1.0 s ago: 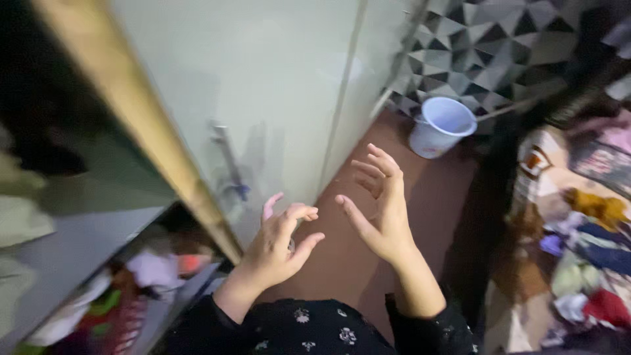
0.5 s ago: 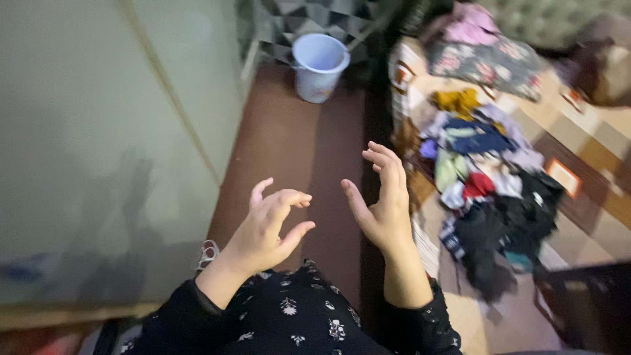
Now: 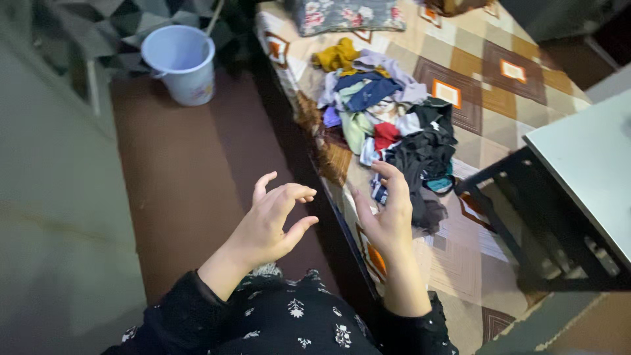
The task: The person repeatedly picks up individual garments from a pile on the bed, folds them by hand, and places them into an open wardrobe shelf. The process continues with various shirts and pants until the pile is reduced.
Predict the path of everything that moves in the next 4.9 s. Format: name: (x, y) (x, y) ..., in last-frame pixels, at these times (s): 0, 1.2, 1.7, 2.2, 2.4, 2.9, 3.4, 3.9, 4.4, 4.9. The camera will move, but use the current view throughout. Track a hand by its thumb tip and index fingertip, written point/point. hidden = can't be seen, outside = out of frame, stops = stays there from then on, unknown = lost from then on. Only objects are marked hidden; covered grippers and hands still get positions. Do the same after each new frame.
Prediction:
black garment with white tag: (418, 177) (418, 177) (418, 177) (418, 177) (401, 174) (411, 149) (374, 68) (231, 122) (124, 339) outside
left hand: (314, 221)/(311, 195) (361, 128)/(376, 97) (385, 114)/(397, 92) (395, 109)/(402, 91) (395, 110)/(400, 92) (382, 103)/(382, 86) (332, 109)/(322, 88) (240, 192)/(211, 175) outside outside
right hand: (357, 189)/(377, 166) (466, 120)/(490, 113) (482, 112)/(505, 103) (431, 146)/(445, 140) (412, 148)/(430, 135) (426, 110)/(449, 99) (386, 45)/(406, 34) (252, 82)/(261, 42) (110, 306)/(63, 255) outside

